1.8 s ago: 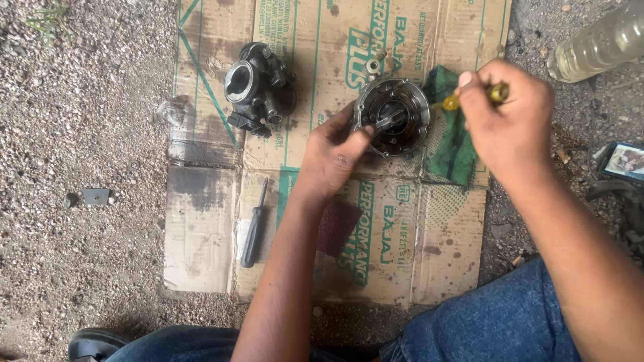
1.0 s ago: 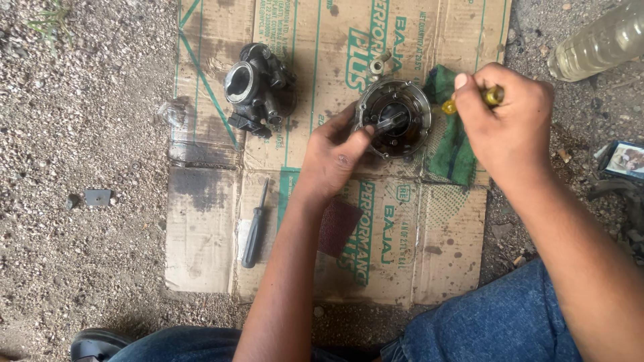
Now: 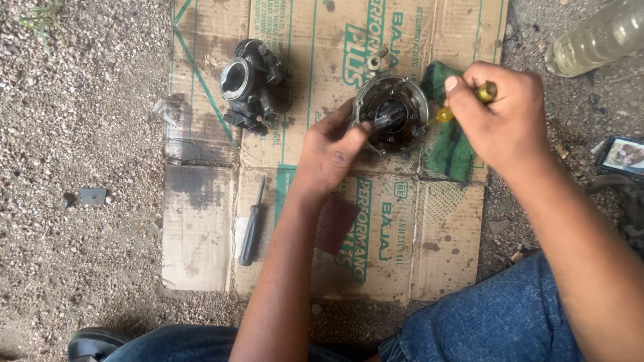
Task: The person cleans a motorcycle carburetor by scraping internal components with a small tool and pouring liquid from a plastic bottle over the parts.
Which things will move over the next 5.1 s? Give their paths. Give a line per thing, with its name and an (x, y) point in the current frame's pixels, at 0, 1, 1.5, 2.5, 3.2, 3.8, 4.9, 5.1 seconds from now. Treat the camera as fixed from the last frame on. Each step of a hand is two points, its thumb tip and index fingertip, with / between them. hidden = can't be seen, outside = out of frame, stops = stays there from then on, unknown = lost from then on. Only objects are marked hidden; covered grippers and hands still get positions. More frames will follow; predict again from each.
round metal carburetor housing: (390, 114) (390, 114) (387, 109) (383, 107) stops
yellow-handled screwdriver: (451, 112) (455, 104) (508, 78) (448, 104) (442, 107) (441, 104) (442, 111) (443, 106)
left hand: (367, 125)/(356, 104) (366, 127)/(356, 102) (353, 133)/(353, 96) (350, 131)/(350, 96) stops
right hand: (454, 79)/(466, 107) (461, 78)/(467, 110) (548, 42)/(543, 73) (453, 81)/(468, 116) (449, 79)/(464, 112) (448, 77)/(467, 109) (448, 77)/(462, 115) (450, 76)/(461, 110)

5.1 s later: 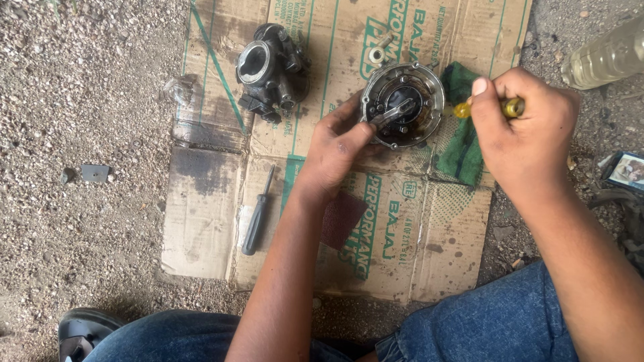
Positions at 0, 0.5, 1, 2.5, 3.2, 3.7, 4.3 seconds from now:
left hand: (370, 126)/(367, 93) (369, 124)/(367, 94) (369, 125)/(363, 92) (369, 125)/(365, 93) (370, 126)/(365, 93) (370, 125)/(365, 93) (382, 117)/(368, 94)

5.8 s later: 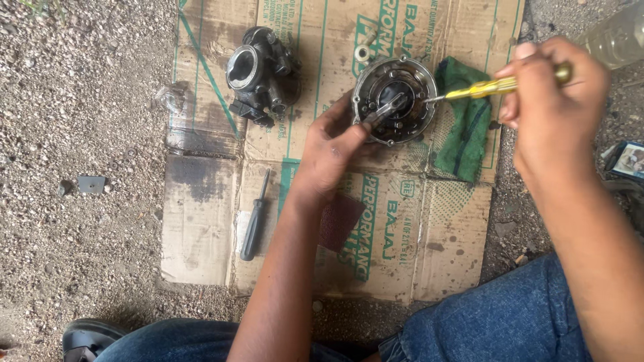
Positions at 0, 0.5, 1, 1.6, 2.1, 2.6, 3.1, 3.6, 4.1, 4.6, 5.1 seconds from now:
round metal carburetor housing: (394, 100) (393, 99) (393, 100) (395, 100) (394, 99) (394, 100) (386, 100) (365, 149) (367, 167) stops
yellow-handled screwdriver: (493, 87) (474, 98) (463, 104) (457, 108) (466, 104) (464, 109) (462, 106) (408, 154) (381, 173) stops
left hand: (366, 124)/(358, 90) (359, 129)/(357, 92) (361, 128)/(360, 89) (363, 127)/(359, 90) (362, 127)/(358, 90) (372, 122)/(361, 95) (355, 96)/(355, 96) (327, 104)/(340, 114) (341, 108)/(342, 131) (335, 109)/(353, 127) (329, 112)/(355, 126)
right hand: (522, 54)/(517, 82) (494, 72)/(498, 102) (472, 75)/(484, 102) (465, 80)/(481, 110) (482, 73)/(487, 106) (476, 77)/(482, 104) (479, 78)/(481, 107) (413, 135)/(429, 160) (383, 160)/(388, 172) (380, 160)/(384, 172) (382, 159)/(376, 170)

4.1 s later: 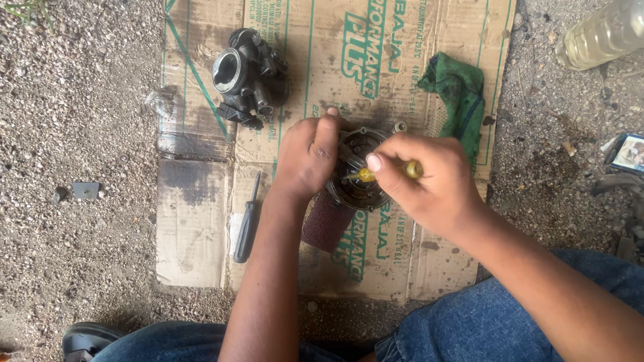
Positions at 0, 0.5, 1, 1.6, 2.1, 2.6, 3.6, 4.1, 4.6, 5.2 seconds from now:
round metal carburetor housing: (360, 166) (359, 165) (361, 164) (365, 153) (363, 156) (361, 153) (353, 139) (355, 133) (355, 135) (360, 127)
yellow-handled screwdriver: (372, 174) (371, 175) (373, 175) (367, 174) (370, 186) (356, 191) (352, 189) (355, 172) (363, 168) (357, 164)
left hand: (333, 108)/(336, 130) (325, 109)/(346, 126) (321, 112)/(348, 125) (319, 114)/(346, 119) (314, 120)/(342, 118) (312, 119)/(340, 117) (295, 118)/(322, 109) (299, 112)/(327, 106) (306, 94)/(324, 106) (318, 101)/(324, 111)
right hand: (373, 160)/(379, 172) (371, 160)/(376, 172) (373, 160)/(368, 170) (367, 163)/(372, 180) (365, 184)/(362, 193) (347, 207)/(353, 210) (345, 192)/(355, 210) (349, 181)/(354, 193) (360, 172)/(370, 169) (353, 174)/(367, 171)

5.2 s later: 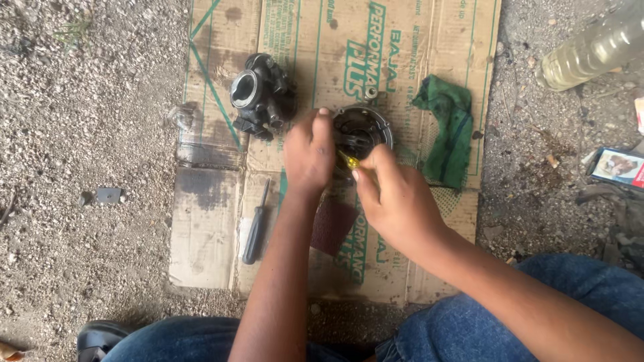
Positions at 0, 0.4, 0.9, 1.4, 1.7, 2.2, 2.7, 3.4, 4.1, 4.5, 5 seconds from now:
round metal carburetor housing: (360, 135) (362, 135) (364, 137) (363, 143) (360, 142) (362, 140) (361, 141) (386, 110) stops
yellow-handled screwdriver: (357, 167) (356, 177) (359, 164) (358, 182) (354, 181) (346, 175) (355, 181) (462, 75) (448, 80) (431, 142) (400, 144)
left hand: (322, 111)/(328, 121) (323, 111)/(329, 120) (321, 109)/(329, 119) (318, 107)/(328, 124) (317, 106)/(326, 124) (319, 106)/(329, 125) (315, 108)/(331, 112) (341, 116)/(348, 102) (347, 122)/(347, 100) stops
right hand: (353, 175)/(366, 173) (356, 189)/(365, 183) (358, 174)/(368, 173) (354, 183)/(367, 185) (352, 181)/(365, 182) (348, 194)/(350, 193) (358, 190)/(368, 195) (471, 79)/(455, 76) (457, 87)/(445, 80) (437, 152)/(422, 145) (389, 151)/(381, 146)

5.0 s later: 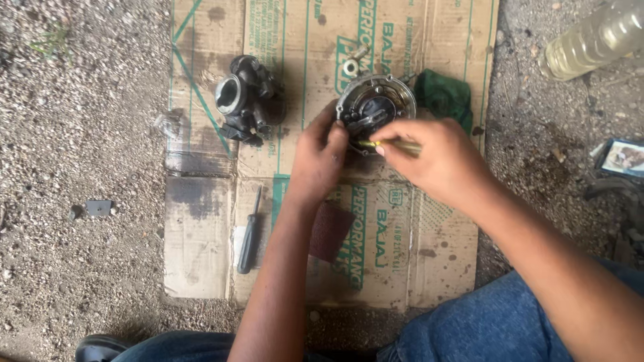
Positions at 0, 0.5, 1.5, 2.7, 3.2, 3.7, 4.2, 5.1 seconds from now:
round metal carburetor housing: (375, 112) (371, 112) (374, 121) (387, 113) (369, 97) (368, 82) (473, 114) outside
yellow-handled screwdriver: (394, 145) (400, 162) (468, 70) (498, 54) (483, 71) (397, 183) stops
left hand: (340, 127)/(339, 104) (339, 126)/(336, 102) (337, 121)/(349, 130) (345, 129)/(360, 128) (331, 118)/(332, 103) (328, 115)/(321, 80) (408, 140)/(406, 110) (376, 129)/(380, 116)
right hand: (384, 152)/(375, 147) (387, 164)/(381, 158) (475, 76)/(470, 71) (510, 56)/(507, 50) (493, 74)/(487, 64) (408, 164)/(399, 143) (530, 56)/(493, 69) outside

